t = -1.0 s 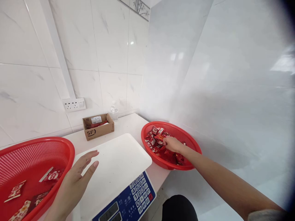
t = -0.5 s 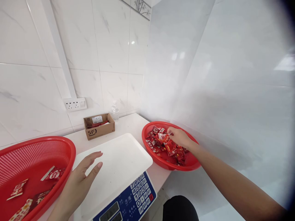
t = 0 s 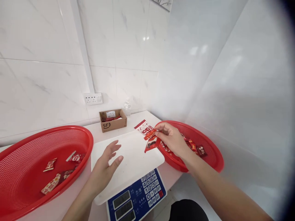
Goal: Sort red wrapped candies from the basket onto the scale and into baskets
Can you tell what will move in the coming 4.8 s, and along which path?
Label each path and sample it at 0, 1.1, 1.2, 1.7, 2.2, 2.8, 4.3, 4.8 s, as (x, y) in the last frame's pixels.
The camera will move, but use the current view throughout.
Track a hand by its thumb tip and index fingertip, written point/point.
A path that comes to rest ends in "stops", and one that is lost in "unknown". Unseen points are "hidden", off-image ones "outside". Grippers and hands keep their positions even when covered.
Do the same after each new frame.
white and red candy packet: (144, 128) (119, 157) (120, 157) (114, 151) (114, 149) (117, 155) (119, 154) (119, 155)
small orange-red candy packet: (150, 134) (117, 181) (119, 182) (118, 171) (120, 165) (123, 170) (124, 171) (127, 172)
red and yellow candy packet: (152, 145) (131, 150) (133, 150) (134, 156) (132, 150) stops
left hand: (120, 154)/(117, 142) (118, 165)/(120, 151) (121, 173)/(125, 159) (121, 172)/(123, 154) (122, 168)/(125, 158) (121, 172)/(124, 161) (121, 172)/(125, 164) (117, 170)/(124, 165)
right hand: (156, 133)/(155, 131) (129, 161)/(125, 152) (131, 161)/(127, 151) (132, 167)/(129, 154) (125, 166)/(122, 160) (136, 158)/(128, 155) (123, 180)/(123, 166) (130, 171)/(125, 168)

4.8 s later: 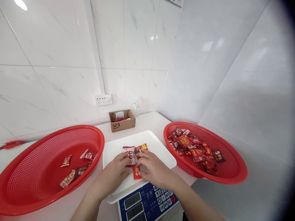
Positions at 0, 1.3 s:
small orange-red candy packet: (137, 172) (137, 165)
left hand: (127, 169)/(135, 165) (129, 167)/(135, 159)

